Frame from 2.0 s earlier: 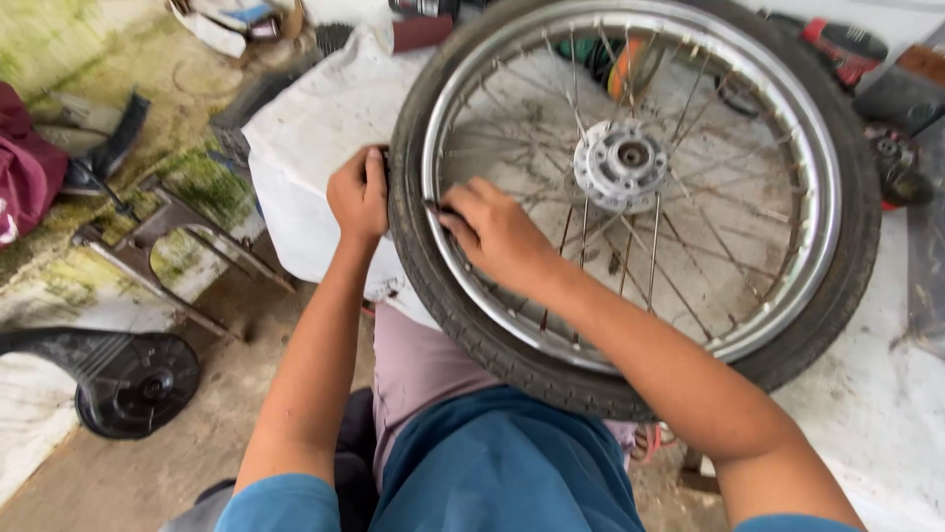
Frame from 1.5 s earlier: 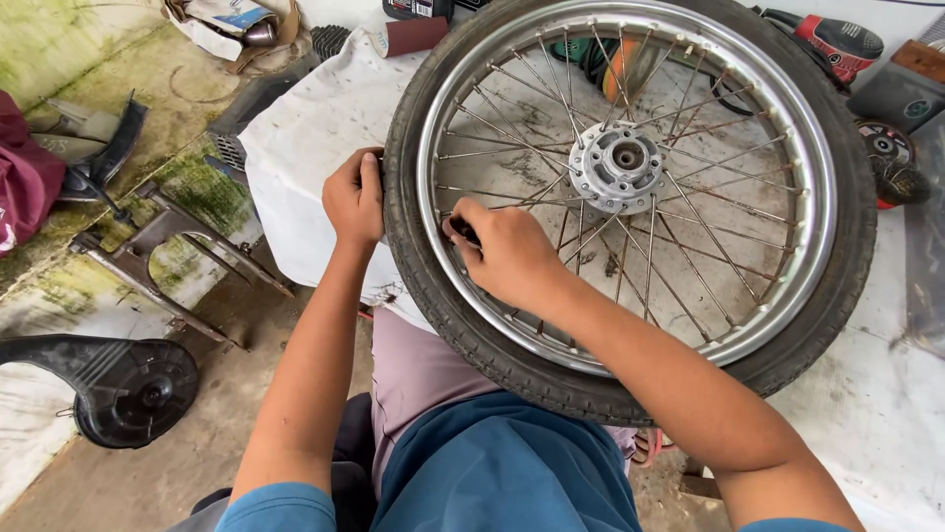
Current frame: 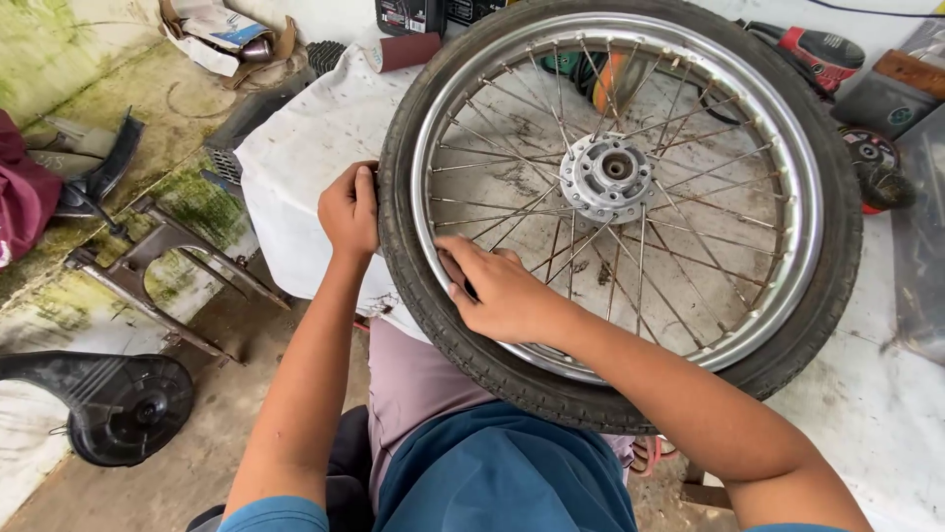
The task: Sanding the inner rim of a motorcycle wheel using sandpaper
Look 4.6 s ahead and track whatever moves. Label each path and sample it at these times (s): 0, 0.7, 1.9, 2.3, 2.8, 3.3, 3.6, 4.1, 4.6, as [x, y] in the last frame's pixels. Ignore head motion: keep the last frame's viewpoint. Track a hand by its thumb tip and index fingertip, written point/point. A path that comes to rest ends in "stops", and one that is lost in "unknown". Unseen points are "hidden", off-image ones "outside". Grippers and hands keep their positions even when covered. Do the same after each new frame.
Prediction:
folded reddish-brown sandpaper: [459, 276] [447, 254] [475, 270] [465, 265] [457, 264] [507, 244] [454, 245] [447, 237] [447, 232]
right hand: [450, 288]/[432, 246] [437, 272]/[424, 226] [471, 289]/[432, 259] [456, 275]/[426, 250] [456, 281]/[427, 254] [520, 258]/[475, 238] [477, 258]/[459, 239] [451, 244]/[438, 218] [453, 243]/[436, 222]

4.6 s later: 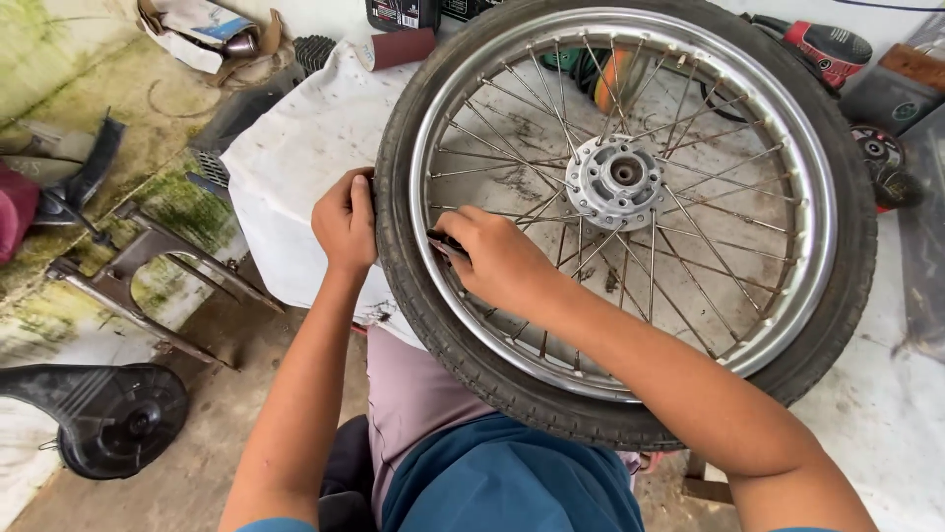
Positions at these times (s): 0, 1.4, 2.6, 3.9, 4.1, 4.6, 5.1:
folded reddish-brown sandpaper: [447, 242] [470, 273] [476, 261] [471, 290] [470, 291] [464, 291] [461, 279]
right hand: [454, 253]/[436, 232] [471, 287]/[450, 279] [479, 275]/[470, 266] [487, 285]/[459, 299] [477, 291]/[458, 302] [470, 293]/[452, 305] [457, 285]/[444, 293]

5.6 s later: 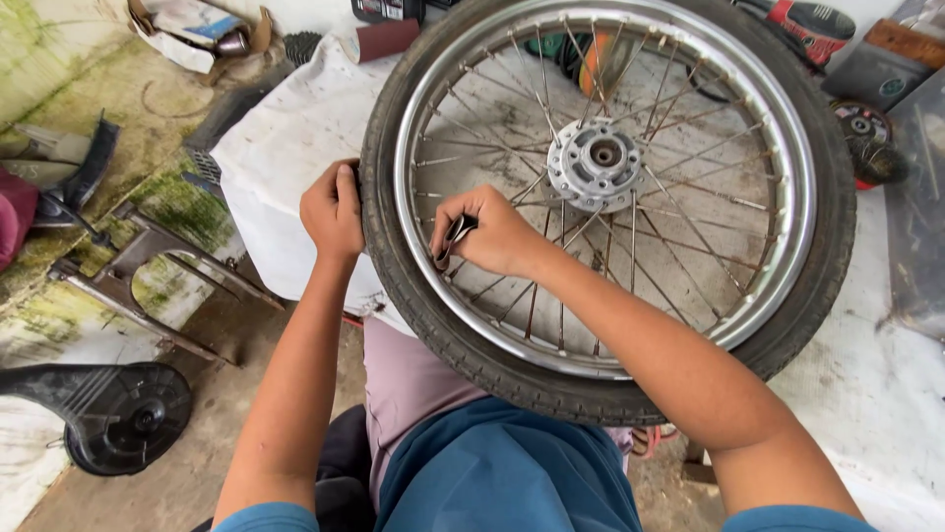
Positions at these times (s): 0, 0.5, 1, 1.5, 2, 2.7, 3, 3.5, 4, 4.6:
folded reddish-brown sandpaper: [455, 239] [447, 244] [447, 242] [520, 197] [489, 294] [472, 318] [466, 317] [453, 293] [453, 290] [456, 275]
right hand: [439, 252]/[428, 252] [445, 256]/[436, 249] [444, 255]/[437, 246] [510, 218]/[522, 187] [514, 287]/[492, 279] [450, 313]/[449, 289] [454, 326]/[438, 288] [447, 316]/[434, 275] [442, 304]/[430, 259] [443, 301]/[434, 266]

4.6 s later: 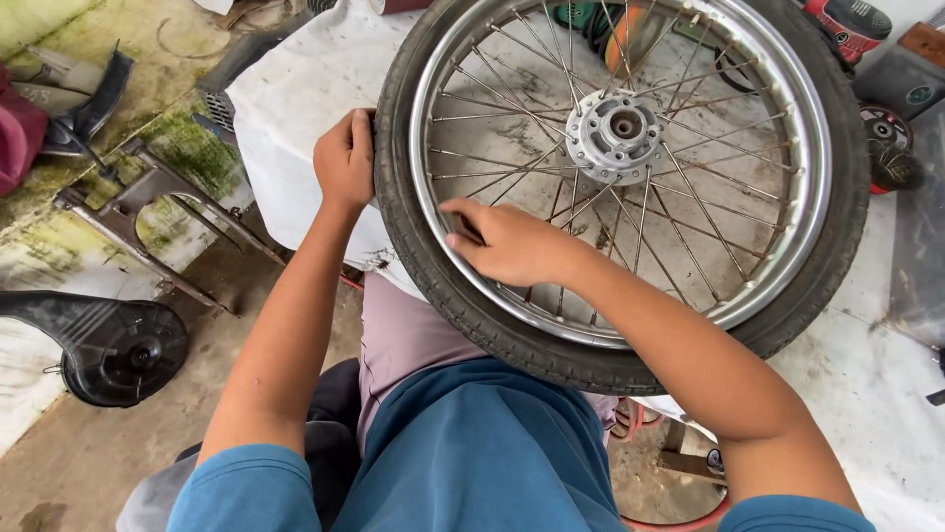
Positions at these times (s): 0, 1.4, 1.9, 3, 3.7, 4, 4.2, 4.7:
folded reddish-brown sandpaper: [465, 228] [491, 250] [483, 254] [490, 263] [484, 258] [506, 267] [516, 287] [522, 294]
left hand: [357, 115]/[385, 123] [433, 213]/[417, 165] [465, 236]/[435, 169] [460, 230]/[461, 206] [464, 229]/[457, 221] [469, 269]/[483, 196] [515, 336]/[533, 240] [501, 303]/[518, 295]
right hand: [450, 249]/[443, 217] [476, 265]/[471, 249] [476, 271]/[470, 250] [487, 275]/[474, 267] [484, 270]/[478, 257] [505, 286]/[509, 255] [513, 308]/[522, 274] [609, 269]/[588, 233]

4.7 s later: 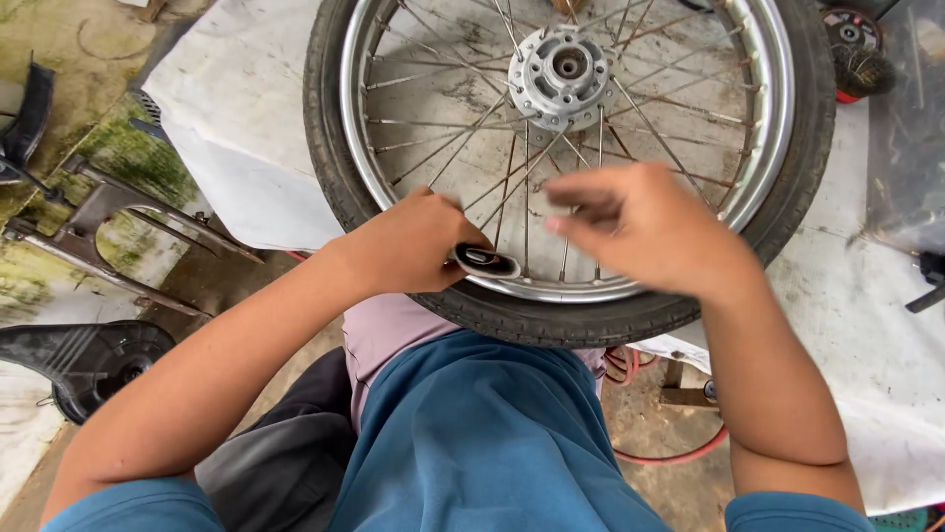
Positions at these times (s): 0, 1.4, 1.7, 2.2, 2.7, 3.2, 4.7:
folded reddish-brown sandpaper: [484, 262] [463, 290] [455, 291] [472, 279] [488, 289] [500, 304] [487, 288]
left hand: [464, 274]/[480, 263] [478, 269]/[469, 272] [477, 275]/[493, 258] [468, 269]/[461, 276] [481, 272]/[476, 273] [499, 304]/[513, 294] [501, 293]/[535, 268]
right hand: [560, 223]/[535, 188] [546, 143]/[567, 153] [546, 138]/[565, 152] [554, 133]/[562, 153] stops

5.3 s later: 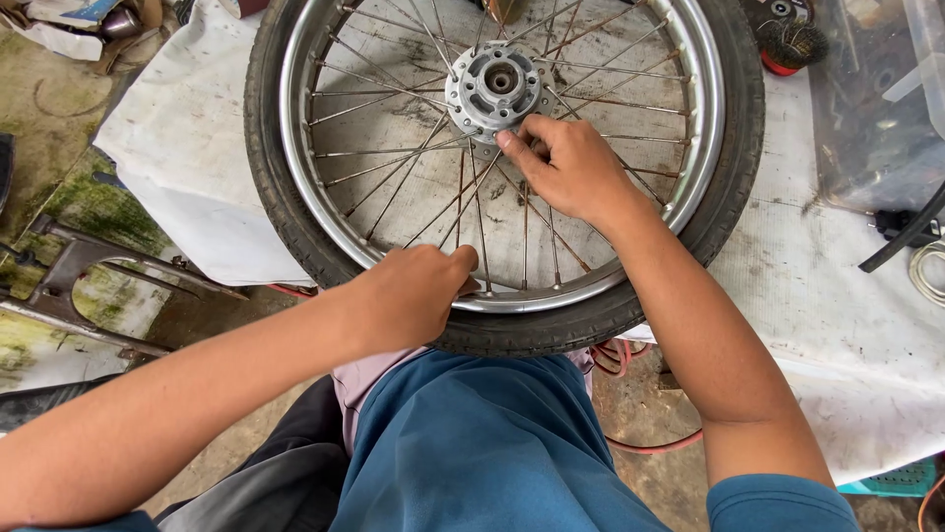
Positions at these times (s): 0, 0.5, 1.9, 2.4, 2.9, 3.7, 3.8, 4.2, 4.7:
left hand: [443, 295]/[448, 273] [466, 290]/[462, 277] [465, 287]/[465, 285] [456, 284]/[459, 292] [458, 286]/[461, 294] [479, 271]/[476, 288] [473, 275]/[464, 284] [471, 286]/[460, 284] [494, 283]/[492, 289]

